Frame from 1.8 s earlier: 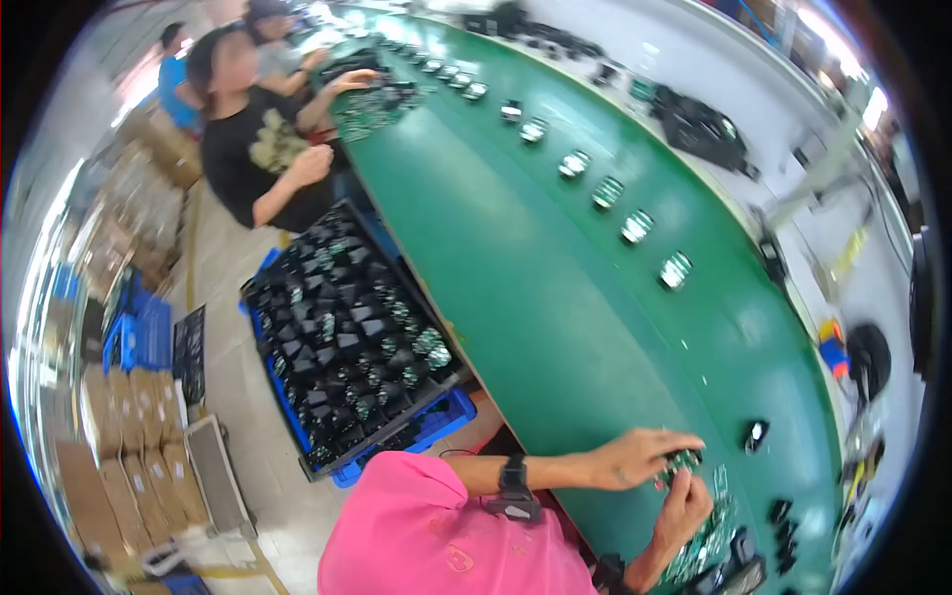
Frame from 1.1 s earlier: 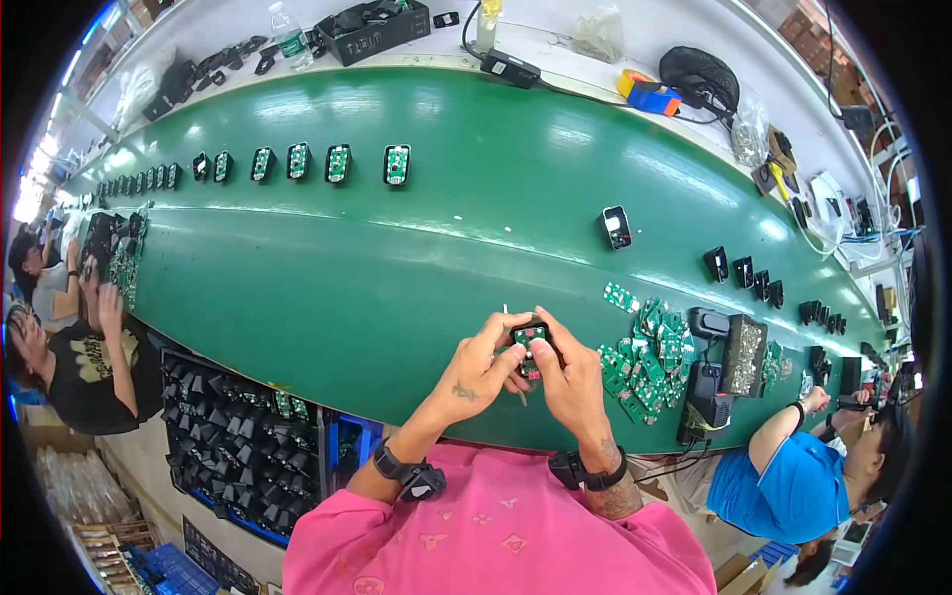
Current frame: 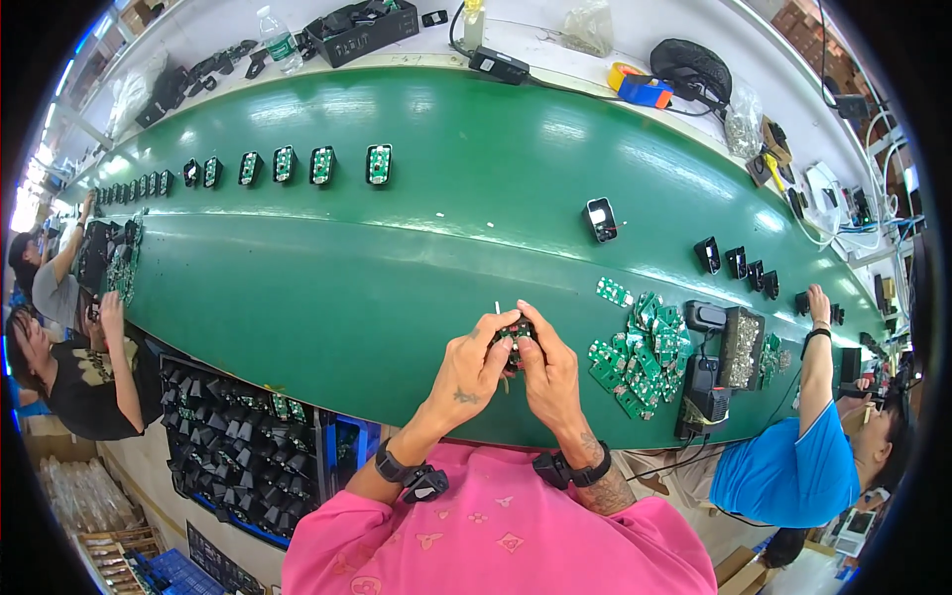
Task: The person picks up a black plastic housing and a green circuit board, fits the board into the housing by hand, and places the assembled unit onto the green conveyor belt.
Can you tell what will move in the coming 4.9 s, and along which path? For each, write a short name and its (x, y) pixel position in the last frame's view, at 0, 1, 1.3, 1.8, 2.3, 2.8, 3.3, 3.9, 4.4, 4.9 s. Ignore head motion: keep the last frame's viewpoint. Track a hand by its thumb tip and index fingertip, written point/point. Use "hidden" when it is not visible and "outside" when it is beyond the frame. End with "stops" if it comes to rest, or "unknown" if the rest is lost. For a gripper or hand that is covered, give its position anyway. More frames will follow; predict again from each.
black plastic housing: (513, 341) (510, 314) (534, 327) (510, 273) (560, 345) (547, 370) (558, 356) (450, 188) (540, 298) (575, 379)
green circuit board: (513, 341) (510, 314) hidden hidden hidden hidden hidden (450, 188) (539, 298) (531, 297)
left hand: (505, 341)/(512, 315) (493, 308)/(504, 299) (519, 343)/(526, 306) (525, 301)/(501, 247) (547, 355)/(539, 318) (523, 368)/(527, 337) (532, 379)/(540, 321) (465, 220)/(444, 164) (530, 336)/(538, 257) (551, 395)/(580, 354)
right hand: (524, 339)/(524, 305) (508, 362)/(527, 301) (526, 346)/(538, 305) (531, 352)/(548, 311) (539, 367)/(568, 315) (539, 381)/(557, 336) (542, 374)/(559, 336) (550, 369)/(561, 344) (561, 363)/(567, 329) (557, 387)/(568, 348)

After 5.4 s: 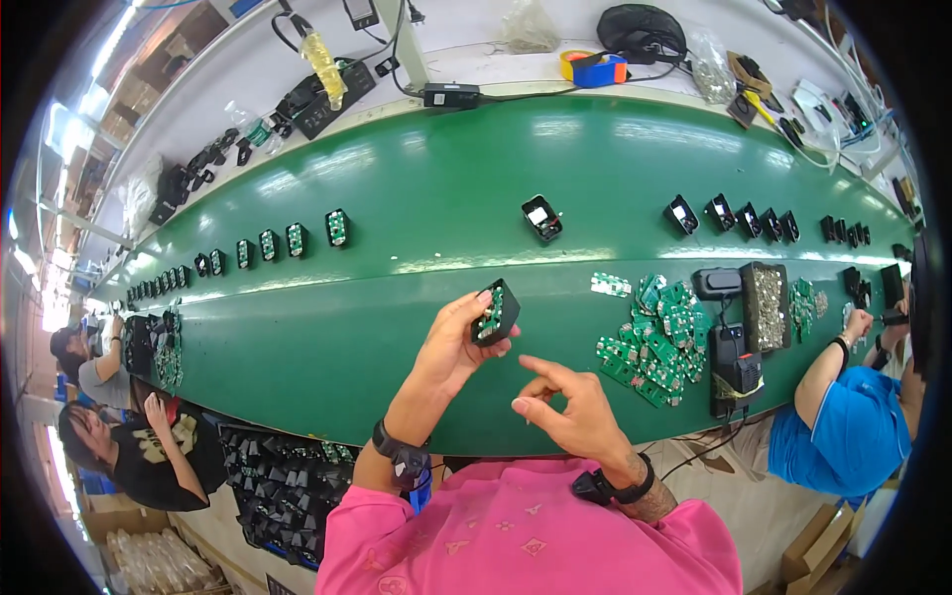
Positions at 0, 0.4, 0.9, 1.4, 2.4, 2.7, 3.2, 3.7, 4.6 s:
black plastic housing: (495, 312) (492, 293) (393, 216) (377, 217) stops
green circuit board: (489, 311) (432, 254) (393, 216) (377, 216) stops
black plastic housing: (541, 219) (541, 219) (541, 219) (514, 235) (368, 327) (514, 383) (472, 368) (499, 400) (531, 369)
green circuit board: (610, 284) (610, 284) (610, 284) (610, 284) (577, 297) (561, 340) (577, 327) (569, 371) (545, 379)
left hand: (480, 299)/(504, 304) (474, 281)/(500, 291) (388, 209)/(382, 202) (573, 231)/(545, 189) (447, 312)/(483, 317) (552, 372)/(567, 388) (530, 357)/(549, 357) (550, 381)/(567, 391) (558, 387)/(547, 359)
right hand: (517, 408)/(521, 359) (520, 402)/(520, 365) (527, 406)/(529, 377) (624, 312)/(631, 277) (586, 310)/(586, 293) (581, 339)/(574, 323) (592, 339)/(587, 328) (572, 367)/(574, 362) (563, 358)/(562, 366)

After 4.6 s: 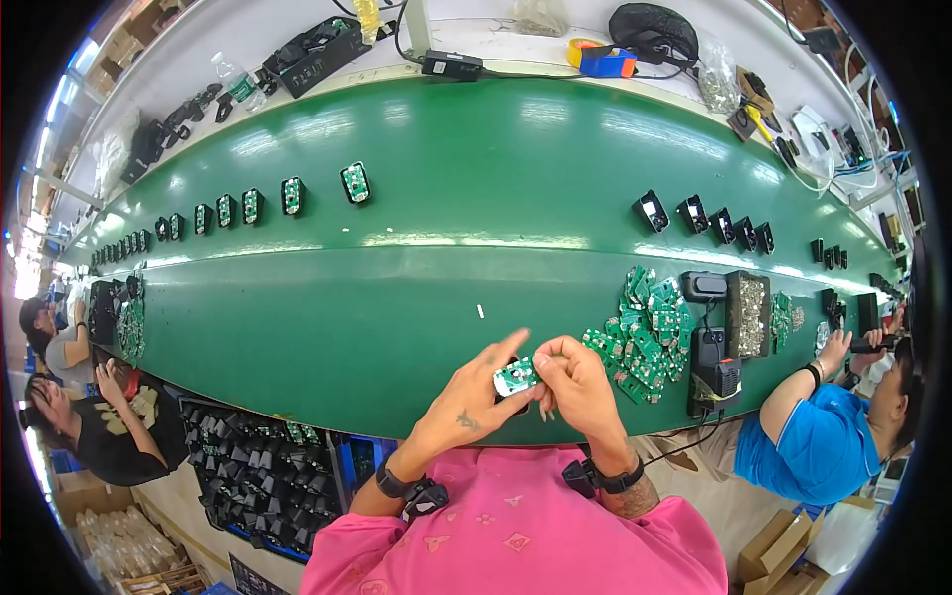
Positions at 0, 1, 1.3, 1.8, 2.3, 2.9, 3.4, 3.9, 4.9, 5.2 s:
black plastic housing: (513, 382) (512, 357) (521, 358) (511, 353) (520, 356) (521, 364) (505, 358) (501, 364) (519, 351) (512, 356)
green circuit board: (516, 376) (511, 357) (509, 361) (513, 358) (516, 369) (518, 376) (516, 362) (532, 348) (530, 341) (509, 349)
left hand: (531, 387)/(521, 356) (511, 367)/(508, 322) (512, 369)/(512, 323) (507, 365)/(502, 315) (509, 375)/(511, 321) (513, 381)/(518, 332) (512, 366)/(511, 325) (523, 372)/(527, 316) (508, 356)/(519, 314) (501, 348)/(502, 325)
right hand: (538, 357)/(536, 364) (545, 358)/(540, 351) (533, 361)/(521, 353) (531, 370)/(533, 364) (533, 383)/(535, 383) (535, 385)/(537, 386) (527, 367)/(530, 371) (549, 346)/(551, 348) (538, 348)/(544, 366) (525, 357)/(536, 363)

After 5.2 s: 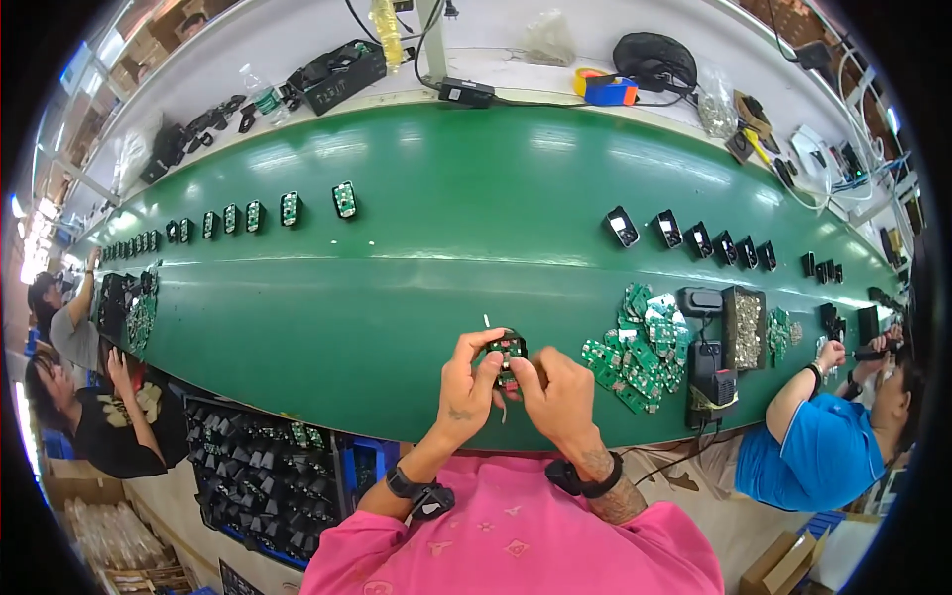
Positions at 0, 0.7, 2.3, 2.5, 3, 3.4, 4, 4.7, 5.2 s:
black plastic housing: (506, 358) (505, 356) (541, 359) (533, 368) (532, 361) (528, 353) (395, 195) stops
green circuit board: (506, 357) (505, 361) (540, 361) (537, 359) (532, 356) (528, 354) (396, 194) stops
black plastic housing: (620, 228) (620, 228) (620, 228) (620, 228) (620, 228) (620, 228) (620, 228) (588, 258) (532, 318)
left hand: (497, 355)/(499, 334) (494, 361)/(490, 343) (514, 358)/(518, 334) (516, 368)/(525, 343) (517, 364)/(529, 335) (513, 344)/(520, 322) (386, 186)/(374, 174) (580, 266)/(580, 246) (539, 333)/(541, 341)
right hand: (520, 364)/(530, 371) (513, 363)/(510, 331) (513, 387)/(510, 370) (518, 389)/(517, 373) (517, 382)/(516, 374) (524, 363)/(519, 348) (521, 403)/(520, 382) (595, 396)/(606, 383) (599, 369)/(609, 352)

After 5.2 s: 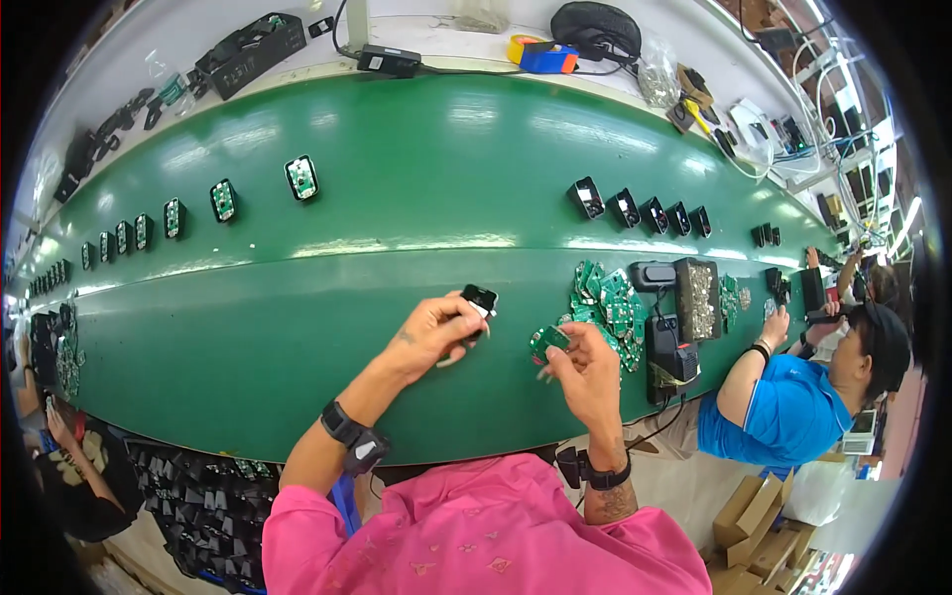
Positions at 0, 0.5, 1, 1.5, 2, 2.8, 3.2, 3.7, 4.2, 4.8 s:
black plastic housing: (474, 309) (473, 325) (478, 331) (494, 330) (487, 344) (507, 319) (506, 315) (503, 317) (505, 314) (510, 315)
green circuit board: (549, 344) (504, 322) (503, 318) (510, 335) (493, 341) (513, 331) (508, 330) (506, 330) (519, 328) (521, 330)
left hand: (480, 323)/(483, 332) (491, 323)/(491, 332) (496, 325)/(493, 329) (518, 360)/(512, 296) (503, 349)/(507, 308) (505, 345)/(511, 296) (501, 340)/(507, 291) (505, 338)/(507, 288) (511, 339)/(518, 288) (508, 342)/(516, 290)
right hand: (551, 354)/(560, 334) (514, 341)/(518, 336) (517, 340)/(520, 333) (534, 349)/(532, 333) (548, 356)/(543, 331) unknown

